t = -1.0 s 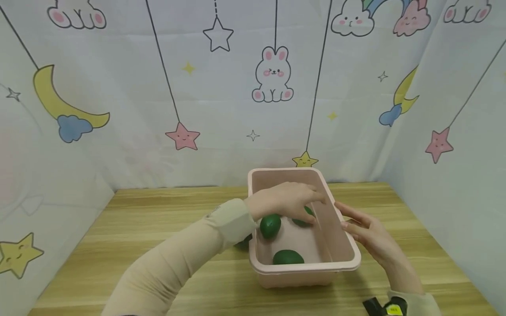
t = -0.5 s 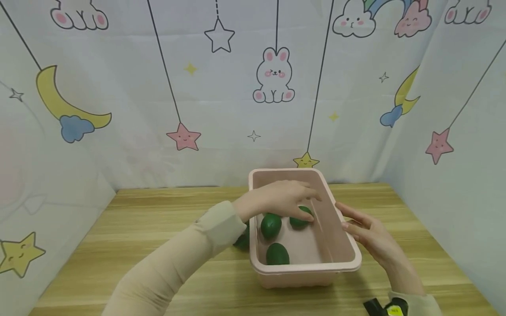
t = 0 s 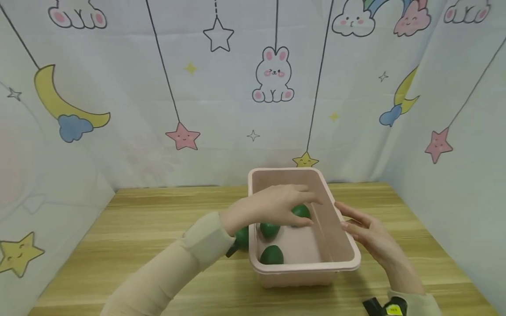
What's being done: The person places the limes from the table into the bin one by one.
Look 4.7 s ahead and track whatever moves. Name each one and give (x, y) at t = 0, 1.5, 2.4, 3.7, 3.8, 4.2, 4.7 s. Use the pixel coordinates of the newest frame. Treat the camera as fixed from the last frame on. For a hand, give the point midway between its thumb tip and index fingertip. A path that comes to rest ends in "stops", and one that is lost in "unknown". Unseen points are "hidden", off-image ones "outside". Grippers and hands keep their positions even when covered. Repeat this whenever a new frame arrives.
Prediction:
left hand: (312, 213) (280, 210) (256, 211) (243, 214) (241, 215) (240, 221) (240, 228)

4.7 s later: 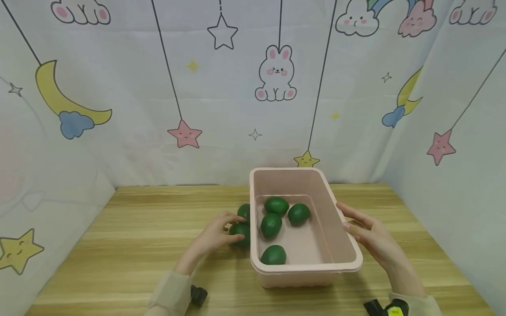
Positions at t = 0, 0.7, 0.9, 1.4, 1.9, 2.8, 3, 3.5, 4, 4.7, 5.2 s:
green lime: (240, 234) (240, 236) (240, 238) (240, 241) (239, 240) (235, 232) (234, 230) (232, 224) (231, 217) (231, 205) (236, 200)
left hand: (241, 227) (240, 235) (241, 237) (241, 241) (239, 239) (236, 232) (235, 229) (233, 223) (231, 216) (229, 202) (236, 198)

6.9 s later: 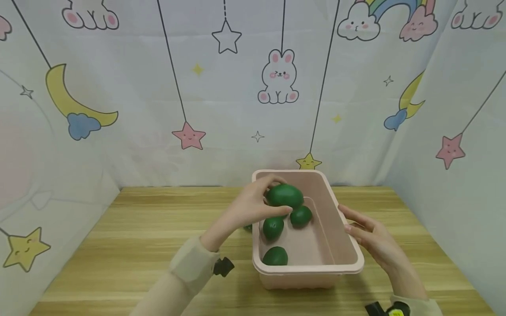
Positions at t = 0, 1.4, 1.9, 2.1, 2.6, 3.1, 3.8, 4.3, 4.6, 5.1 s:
green lime: (285, 197) (313, 209) (318, 214) (319, 217) (320, 222) (293, 232) stops
left hand: (284, 197) (311, 211) (316, 215) (317, 218) (318, 222) (316, 215) (311, 206) (308, 200) (300, 198) (286, 188)

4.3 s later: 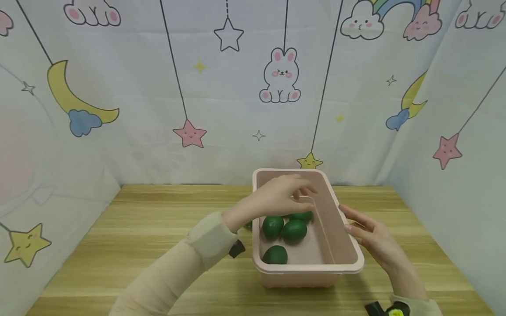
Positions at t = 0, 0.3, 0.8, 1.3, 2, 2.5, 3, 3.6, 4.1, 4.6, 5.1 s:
green lime: (248, 225) (248, 225) (248, 225) (248, 225) (248, 225) (248, 225) (248, 225) (248, 225) (248, 225) (242, 216) (242, 214)
left hand: (309, 199) (301, 198) (287, 187) (271, 184) (252, 182) (246, 185) (244, 190) (245, 196) (245, 201) (247, 206) (248, 210)

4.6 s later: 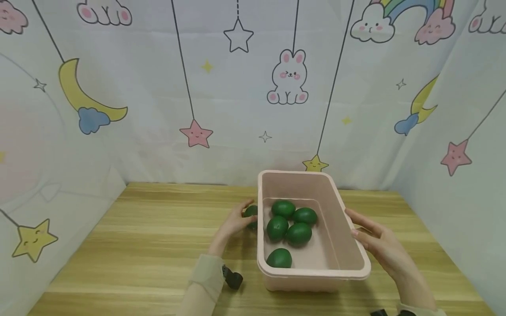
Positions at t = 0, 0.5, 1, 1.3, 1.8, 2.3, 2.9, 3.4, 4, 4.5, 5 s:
green lime: (251, 217) (252, 214) (251, 215) (251, 215) (248, 212) (247, 209) (244, 204) (243, 199) (244, 194) (246, 192) (250, 190)
left hand: (251, 207) (253, 211) (252, 213) (251, 213) (248, 209) (247, 206) (244, 200) (244, 195) (245, 191) (246, 189) (250, 188)

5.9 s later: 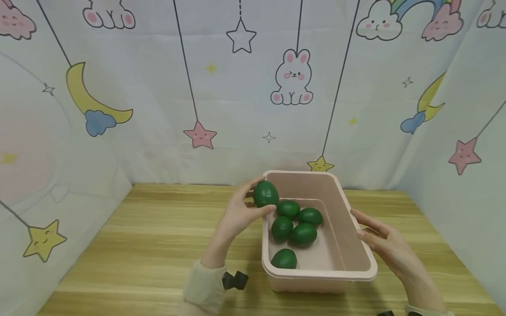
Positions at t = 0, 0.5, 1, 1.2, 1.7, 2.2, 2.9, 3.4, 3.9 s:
green lime: (266, 195) (279, 204) (292, 208) (299, 211) (315, 220) (328, 226) (332, 235) (333, 236) (324, 249)
left hand: (266, 191) (281, 200) (297, 209) (303, 212) (318, 220) (329, 230) (332, 237) stops

